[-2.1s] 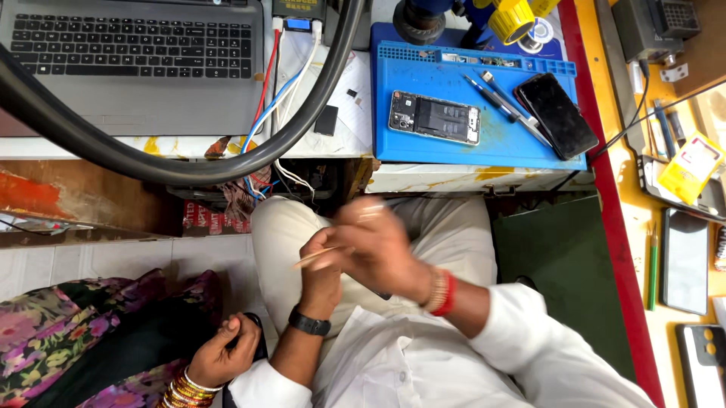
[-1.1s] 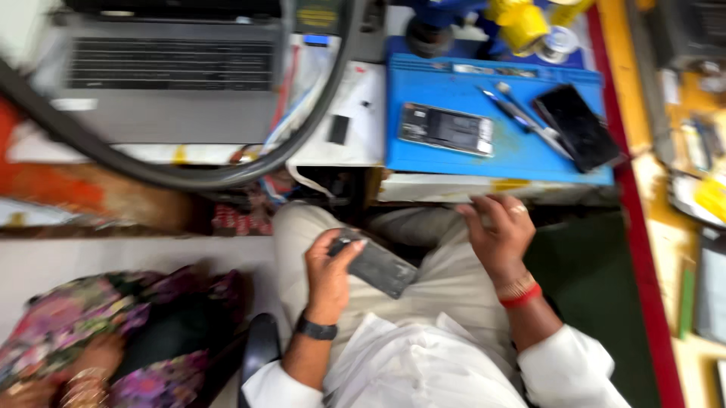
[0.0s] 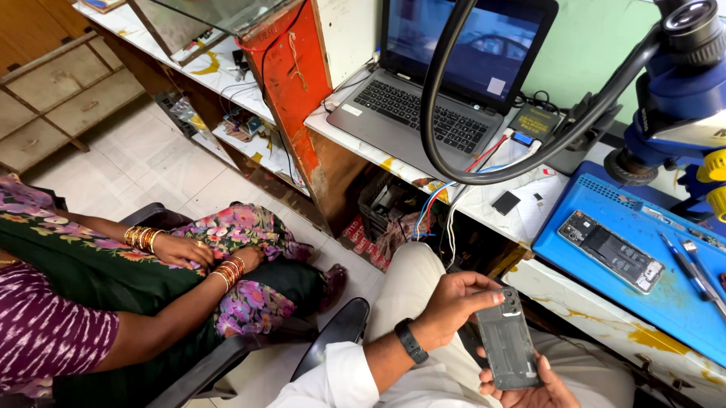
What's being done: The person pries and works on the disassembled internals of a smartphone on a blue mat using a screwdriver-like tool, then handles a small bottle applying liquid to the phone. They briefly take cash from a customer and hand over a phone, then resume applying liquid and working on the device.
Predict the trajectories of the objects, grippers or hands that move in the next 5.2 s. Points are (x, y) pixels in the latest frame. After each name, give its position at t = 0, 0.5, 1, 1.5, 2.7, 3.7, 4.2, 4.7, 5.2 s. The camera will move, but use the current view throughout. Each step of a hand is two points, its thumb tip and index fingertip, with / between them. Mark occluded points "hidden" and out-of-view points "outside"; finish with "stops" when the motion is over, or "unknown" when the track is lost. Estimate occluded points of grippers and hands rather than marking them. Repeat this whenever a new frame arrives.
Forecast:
phone back cover, white outside and black inside: (507, 338) (504, 338) (507, 342) (513, 346) (515, 343) (641, 239) (611, 235) (609, 236) (610, 244)
left hand: (498, 298)/(499, 293) (477, 293)/(479, 296) (474, 298)/(478, 298) (481, 302)/(482, 302) (482, 298)/(481, 297) (550, 249)/(546, 241) (546, 238)/(546, 225) (554, 235)/(585, 193) (562, 240)/(597, 202)
right hand: (545, 358)/(501, 333) (540, 359)/(499, 332) (546, 367)/(507, 342) (551, 370)/(504, 346) (553, 372)/(504, 345) (653, 274)/(654, 241) (630, 271)/(622, 233) (623, 274)/(611, 237) (619, 274)/(609, 241)

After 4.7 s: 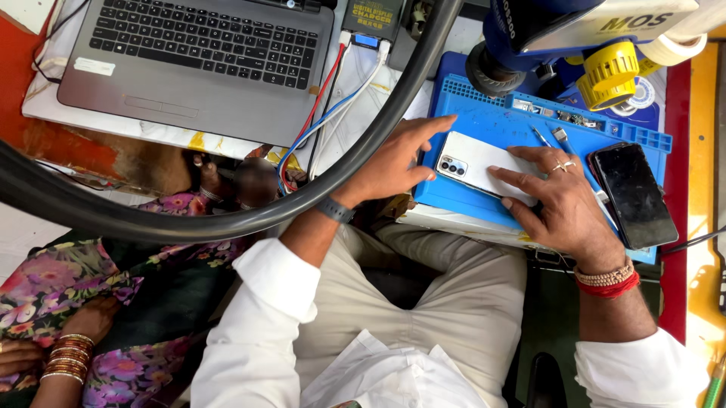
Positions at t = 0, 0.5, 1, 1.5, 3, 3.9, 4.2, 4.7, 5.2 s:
phone back cover, white outside and black inside: (487, 168) (488, 170) (490, 173) (492, 174) (487, 181) (486, 178) (485, 175) (486, 154) (435, 158)
left hand: (431, 178)/(452, 116) (440, 171)/(466, 116) (442, 166)/(470, 143) (443, 166)/(469, 169) (426, 217)/(443, 162) (419, 204)/(416, 154) (429, 192)/(436, 142) (432, 172)/(435, 158) (376, 151)/(375, 139)
right hand: (507, 206)/(490, 171) (503, 206)/(488, 175) (507, 216)/(506, 175) (523, 213)/(516, 195) (518, 228)/(541, 170) (517, 218)/(531, 166) (519, 214)/(538, 160) (512, 188)/(527, 138) (492, 172)/(492, 171)

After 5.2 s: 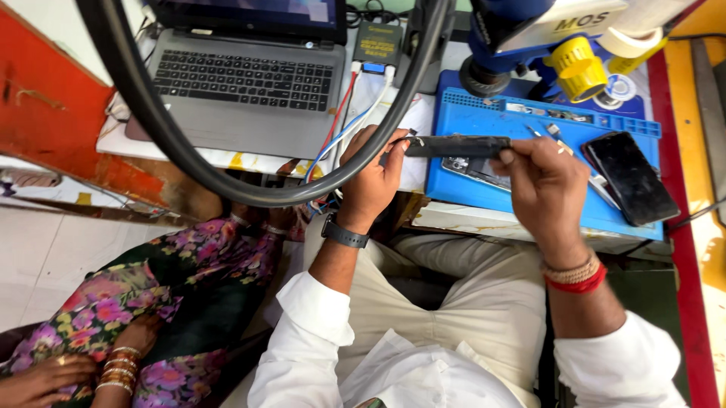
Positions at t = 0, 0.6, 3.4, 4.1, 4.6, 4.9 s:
phone back cover, white outside and black inside: (456, 146) (413, 174) (385, 160) stops
yellow and silver glue tube: hidden hidden outside outside (469, 276) (503, 276)
small white glue cap: hidden hidden hidden hidden (467, 230) (536, 245)
left hand: (406, 143)/(405, 132) (355, 184)/(344, 172) unknown
right hand: (507, 152)/(507, 150) (436, 214)/(434, 208) outside outside (482, 309)/(496, 289) (488, 295)/(487, 285)

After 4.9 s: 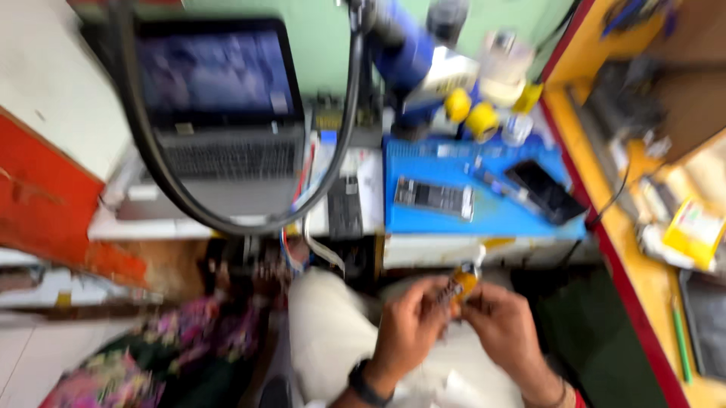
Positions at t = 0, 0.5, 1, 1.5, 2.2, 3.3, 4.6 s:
yellow and silver glue tube: (461, 288) (442, 293) (440, 304) (433, 310) (452, 287) (461, 287) (453, 304)
small white glue cap: (481, 254) (445, 256) (439, 275) (428, 284) (443, 243) (454, 248) (429, 295)
left hand: (447, 305)/(448, 291) (439, 310)/(437, 311) (439, 326)/(442, 324) (426, 321)/(427, 326) (442, 311)/(449, 316) (456, 315)/(458, 316) (428, 293)/(432, 281)
right hand: (454, 309)/(451, 300) (447, 311)/(445, 292) (444, 320)/(444, 316) (441, 322)/(442, 327) (469, 334)/(478, 315) (472, 322)/(472, 309) (468, 315)/(462, 302)

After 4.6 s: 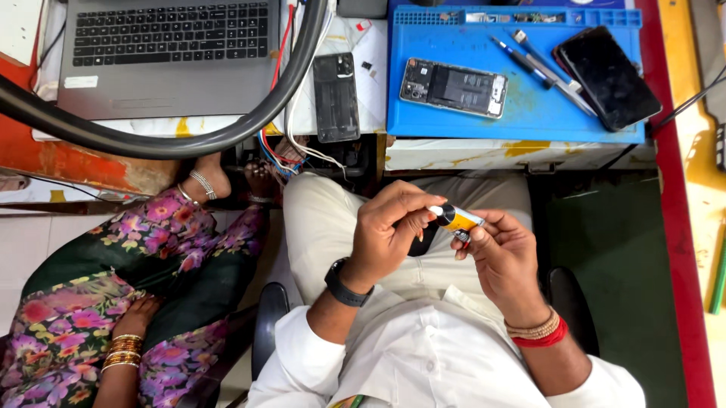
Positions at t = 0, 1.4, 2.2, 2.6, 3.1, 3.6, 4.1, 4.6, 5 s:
yellow and silver glue tube: (462, 221) (464, 186) (525, 79) (457, 59) (431, 63) (426, 61) (418, 56) (417, 53) (417, 49)
small white glue cap: (434, 210) (375, 134) (419, 22) stops
left hand: (434, 213)/(440, 200) (378, 134)/(377, 123) (430, 104)/(429, 96) (456, 139)/(430, 86) (444, 138)/(422, 100) (446, 141)/(424, 103) (442, 136)/(421, 101) (431, 125)/(418, 102) (436, 128)/(420, 102)
right hand: (476, 230)/(471, 215) (482, 189)/(473, 180) (537, 85)/(537, 75) (475, 55)/(475, 43) (447, 60)/(447, 46) (440, 56)/(442, 45) (434, 49)/(434, 42) (433, 44)/(432, 39) (438, 39)/(434, 34)

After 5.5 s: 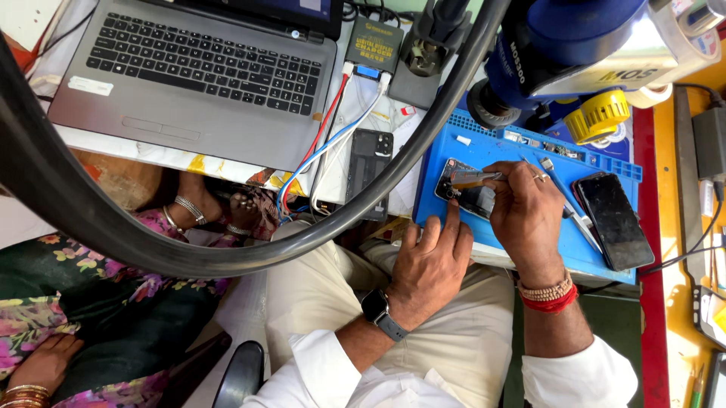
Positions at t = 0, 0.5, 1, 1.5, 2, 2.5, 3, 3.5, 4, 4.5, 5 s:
yellow and silver glue tube: (473, 179) (474, 173) (479, 171) (479, 171) (480, 164) (480, 158) (483, 158) (487, 163) (496, 169) (505, 175) (517, 183)
left hand: (463, 246)/(457, 224) (460, 243)/(456, 223) (462, 242)/(458, 224) (461, 242)/(458, 224) (461, 241)/(458, 224) (462, 241)/(458, 224) (479, 259)/(479, 206) (481, 257)/(481, 210) (479, 256)/(482, 210) stops
right hand: (495, 176)/(495, 176) (499, 171)/(496, 170) (500, 166)/(500, 167) (501, 169)/(499, 169) (502, 161)/(499, 160) (499, 154)/(499, 152) (507, 161)/(500, 152) (512, 170)/(504, 158) (521, 176)/(513, 166) (529, 180)/(521, 170) (538, 188)/(532, 180)

